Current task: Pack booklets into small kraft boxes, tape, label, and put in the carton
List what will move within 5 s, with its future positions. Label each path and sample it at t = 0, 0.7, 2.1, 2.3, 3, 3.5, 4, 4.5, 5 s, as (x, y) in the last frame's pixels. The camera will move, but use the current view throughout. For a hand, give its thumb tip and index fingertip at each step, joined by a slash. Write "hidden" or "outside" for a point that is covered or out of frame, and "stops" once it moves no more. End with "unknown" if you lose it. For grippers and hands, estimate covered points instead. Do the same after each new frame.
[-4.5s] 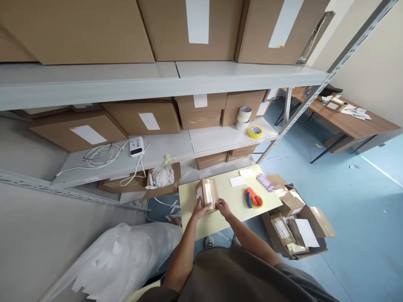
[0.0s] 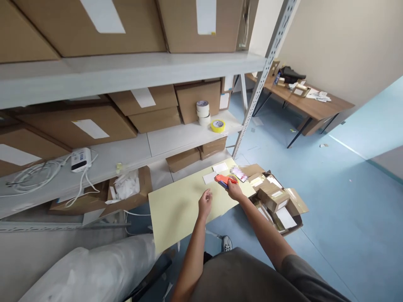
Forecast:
orange and blue tape dispenser: (225, 181) (193, 178) (188, 138) (188, 137) stops
left hand: (211, 195)/(210, 190) (173, 176)/(177, 176) (177, 172)/(167, 162) (174, 176)/(167, 168) (146, 247)/(133, 245) outside outside outside outside
right hand: (227, 190)/(226, 184) (197, 187)/(194, 179) (194, 140)/(189, 133) (187, 140)/(184, 131) (172, 204)/(167, 199) (107, 296)/(97, 285) outside outside outside

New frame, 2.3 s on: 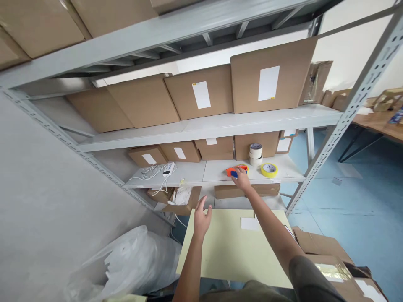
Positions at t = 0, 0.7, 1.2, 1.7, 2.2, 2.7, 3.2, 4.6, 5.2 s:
small pink and cream booklet: hidden outside outside outside outside outside outside (214, 210) (215, 205)
left hand: (209, 206)/(207, 196) (171, 256)/(166, 246) outside outside outside outside outside (213, 220)/(214, 208) (207, 212)/(208, 203)
right hand: (233, 176)/(232, 167) (202, 230)/(201, 222) (140, 274)/(141, 260) outside outside outside outside (215, 224)/(216, 213) (212, 217)/(215, 209)

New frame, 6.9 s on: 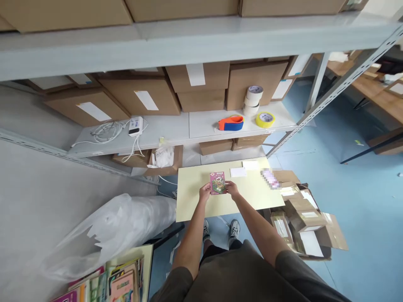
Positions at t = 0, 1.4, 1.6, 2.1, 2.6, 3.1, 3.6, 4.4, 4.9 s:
orange and blue tape dispenser: (231, 123) (231, 123) (231, 123) (231, 123) (227, 124) (225, 133) (254, 186) (261, 192) (265, 195)
small pink and cream booklet: (217, 183) (184, 182) stops
left hand: (214, 186)/(212, 182) (187, 186)/(186, 181) (198, 180)/(197, 172) (224, 153)/(221, 145) (221, 148)/(216, 141) (194, 168)/(194, 162) (212, 184)/(212, 178) (225, 197)/(222, 192) (185, 232)/(182, 226)
right hand: (222, 184)/(224, 183) (196, 180)/(197, 175) (211, 177)/(211, 170) (239, 151)/(237, 141) (231, 129)/(228, 120) (227, 142)/(225, 139) (258, 194)/(257, 191) unknown

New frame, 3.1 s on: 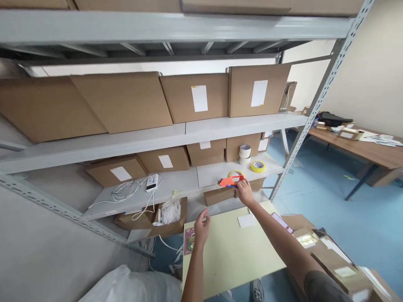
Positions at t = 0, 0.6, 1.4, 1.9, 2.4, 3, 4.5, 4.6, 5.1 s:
orange and blue tape dispenser: (232, 180) (269, 232) (279, 240) (285, 244) stops
white foam wrapping sheet: hidden hidden hidden hidden hidden outside outside outside (221, 272)
left hand: (209, 215)/(208, 210) (228, 231)/(227, 225) (243, 246)/(238, 241) outside/(201, 295) outside outside outside outside (211, 286)/(213, 285)
right hand: (235, 187)/(233, 184) (276, 239)/(274, 236) unknown

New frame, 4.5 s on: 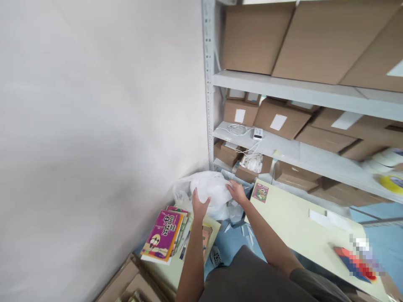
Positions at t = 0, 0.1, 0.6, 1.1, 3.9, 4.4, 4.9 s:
small pink and cream booklet: (261, 192) (261, 192) (261, 192) (261, 192) (275, 207) (291, 209) (291, 214)
white foam wrapping sheet: (215, 195) (231, 191) (298, 222) (295, 215) (295, 217) (301, 216) (299, 218)
left hand: (209, 197)/(197, 187) (221, 195)/(211, 186) (284, 222)/(279, 223) (275, 195)/(270, 193) (270, 209)/(270, 209) (296, 223)/(295, 219) (288, 222)/(290, 220)
right hand: (228, 185)/(227, 184) (246, 185)/(244, 185) (325, 216)/(320, 220) (319, 229)/(315, 235) (276, 217)/(272, 211) (290, 212)/(287, 213) (292, 224)/(290, 218)

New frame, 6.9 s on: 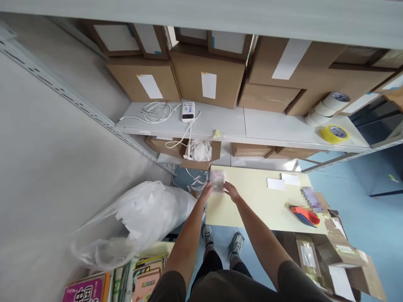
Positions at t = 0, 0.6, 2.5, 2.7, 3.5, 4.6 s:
flattened kraft box: hidden hidden outside outside outside (257, 191)
left hand: (214, 186)/(213, 180) (212, 215)/(210, 203) outside unknown
right hand: (224, 183)/(223, 181) (239, 207)/(233, 194) outside unknown

